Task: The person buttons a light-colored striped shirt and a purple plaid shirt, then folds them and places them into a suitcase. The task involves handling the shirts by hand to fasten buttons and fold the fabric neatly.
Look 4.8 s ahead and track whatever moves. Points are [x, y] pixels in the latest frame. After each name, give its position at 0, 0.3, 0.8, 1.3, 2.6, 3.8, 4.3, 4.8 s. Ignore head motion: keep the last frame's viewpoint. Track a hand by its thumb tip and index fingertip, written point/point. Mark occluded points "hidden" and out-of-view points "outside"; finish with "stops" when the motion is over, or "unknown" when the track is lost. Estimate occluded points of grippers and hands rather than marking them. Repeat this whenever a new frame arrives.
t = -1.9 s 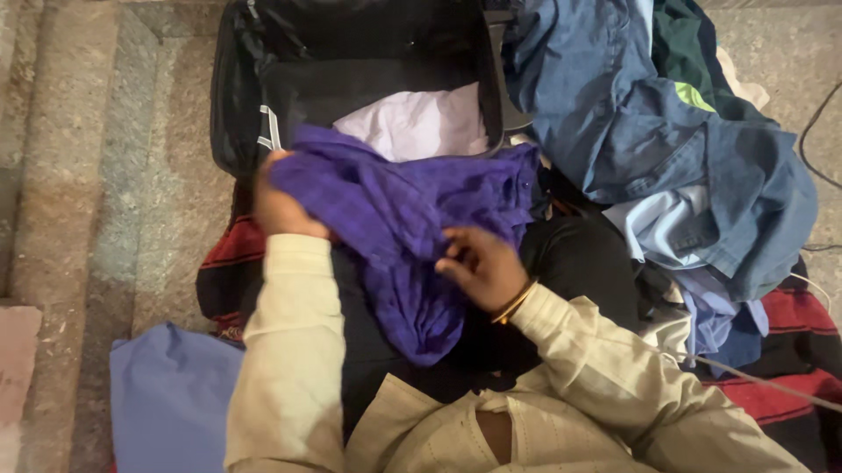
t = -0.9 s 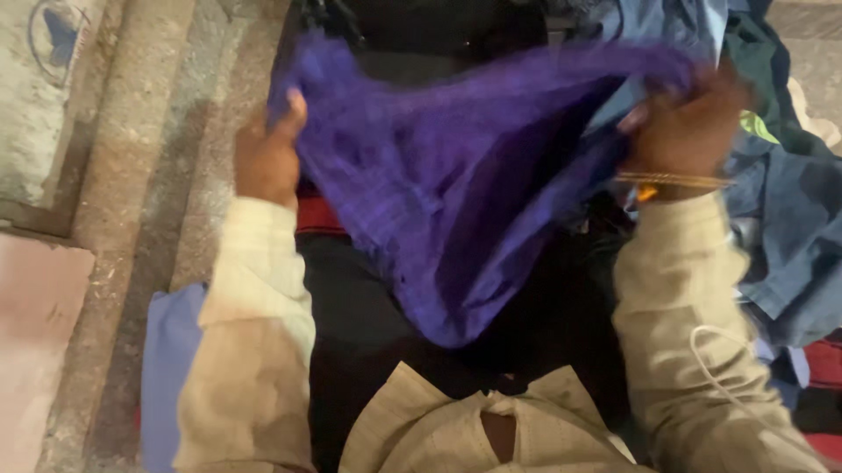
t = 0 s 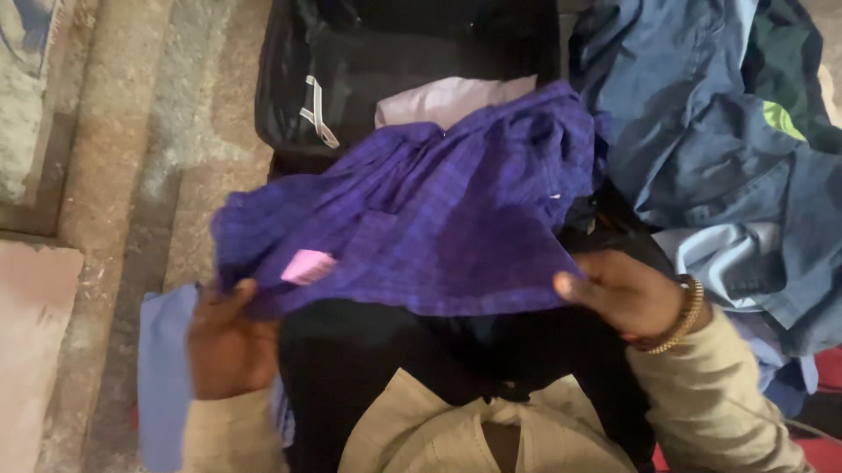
purple plaid shirt: [428, 217] [365, 247] [400, 254] [426, 245] [372, 284] [372, 276] [371, 274] [362, 276]
left hand: [243, 284]/[243, 254] [108, 316]/[80, 260] [233, 306]/[211, 274] [293, 305]/[238, 282] [232, 329]/[226, 336] [311, 307]/[314, 279] [339, 324]/[343, 313] [331, 335]/[326, 324]
right hand: [555, 290]/[542, 282] [532, 250]/[530, 243] [524, 223]/[507, 217] [494, 228]/[498, 234] [380, 359]/[371, 330] [357, 337]/[356, 329] [368, 319]/[364, 321] [370, 318]/[366, 323]

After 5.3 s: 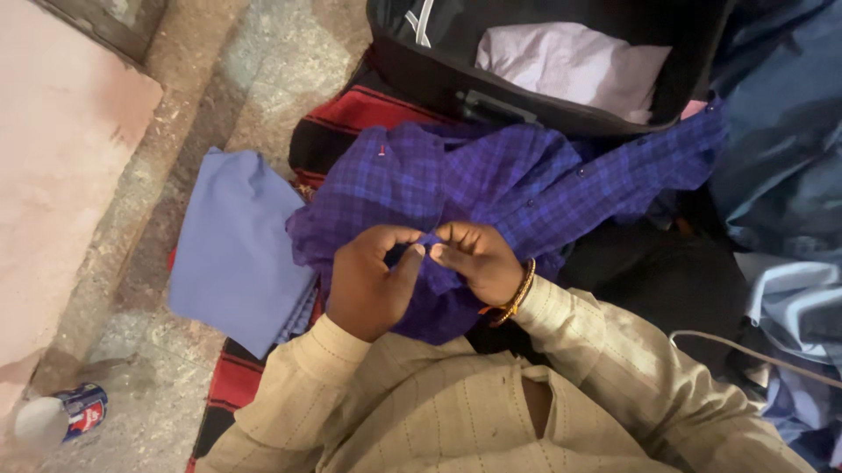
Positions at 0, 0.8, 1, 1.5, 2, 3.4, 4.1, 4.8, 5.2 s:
purple plaid shirt: [454, 204] [474, 204] [474, 205] [481, 204] [483, 202] [482, 205] [479, 209] stops
left hand: [418, 247]/[418, 238] [424, 262]/[424, 243] [429, 263]/[424, 246] [433, 262]/[426, 245] [435, 269]/[429, 258] [417, 260]/[417, 254] [425, 273]/[418, 266] [419, 256]/[418, 249] [427, 262]/[416, 252]
right hand: [435, 251]/[426, 252] [428, 257]/[431, 248] [431, 257]/[432, 248] [432, 269]/[436, 252] [435, 267]/[437, 226] [424, 272]/[425, 250] [431, 267]/[427, 258] [431, 263]/[428, 245] [438, 258]/[435, 243]

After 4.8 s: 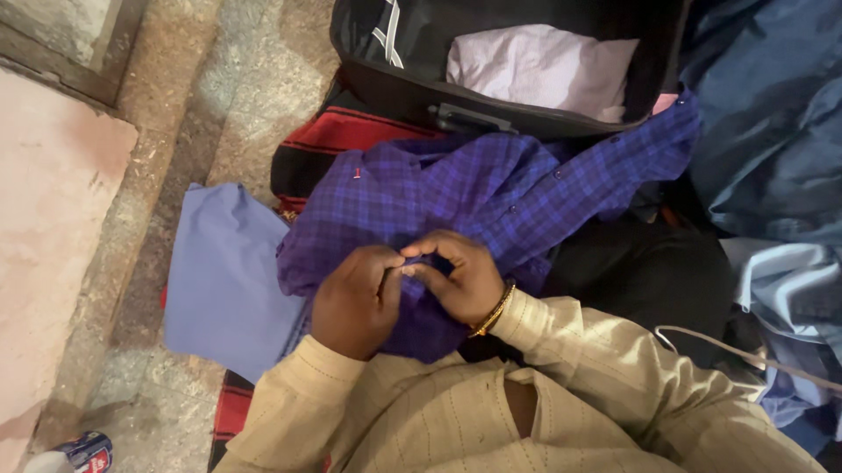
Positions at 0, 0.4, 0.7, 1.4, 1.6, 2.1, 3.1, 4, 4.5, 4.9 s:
purple plaid shirt: [445, 213] [448, 209] [448, 211] [420, 211] [419, 207] [425, 208] [417, 204] [430, 187] [432, 206] [435, 207]
left hand: [397, 265]/[395, 258] [407, 269]/[395, 260] [401, 265]/[397, 253] [356, 314]/[354, 301] [358, 291]/[366, 263] [389, 280]/[368, 266] [397, 259]/[395, 249] [404, 227]/[404, 223] [397, 252]/[395, 251] [407, 257]/[394, 255]
right hand: [412, 270]/[408, 251] [418, 263]/[413, 249] [415, 263]/[413, 247] [405, 275]/[418, 255] [407, 269]/[419, 252] [423, 281]/[420, 266] [413, 258]/[417, 247] [414, 235]/[422, 222] [409, 253]/[408, 239] [418, 256]/[419, 243]

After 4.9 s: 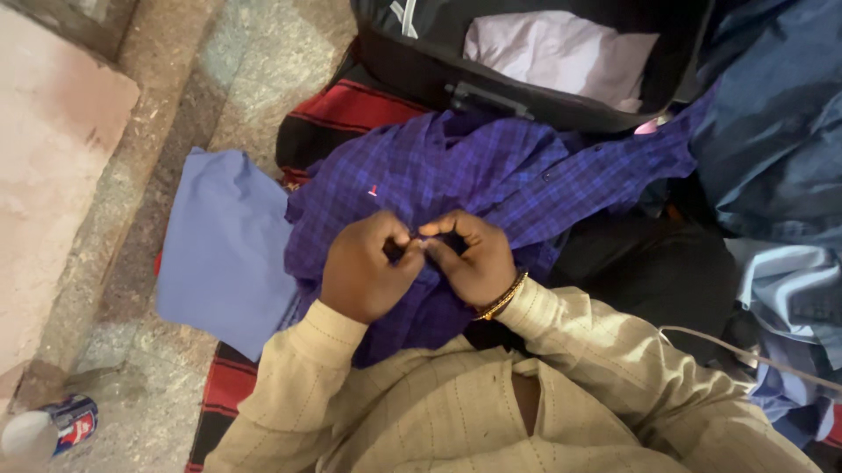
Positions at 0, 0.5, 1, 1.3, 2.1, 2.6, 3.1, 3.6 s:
purple plaid shirt: [447, 194] [436, 204] [416, 201] [422, 197] [432, 199] [448, 198] [452, 202] [454, 206]
left hand: [417, 244]/[403, 240] [363, 296]/[359, 279] [397, 250]/[392, 239] [393, 239]/[385, 232] [414, 224]/[412, 213] [445, 223]/[444, 214] [443, 238]/[441, 229] [435, 233]/[436, 222]
right hand: [425, 243]/[427, 230] [434, 258]/[437, 236] [413, 265]/[417, 246] [414, 265]/[414, 251] [433, 232]/[437, 230] [445, 232]/[451, 247] [449, 231]/[449, 242] [443, 239]/[441, 237]

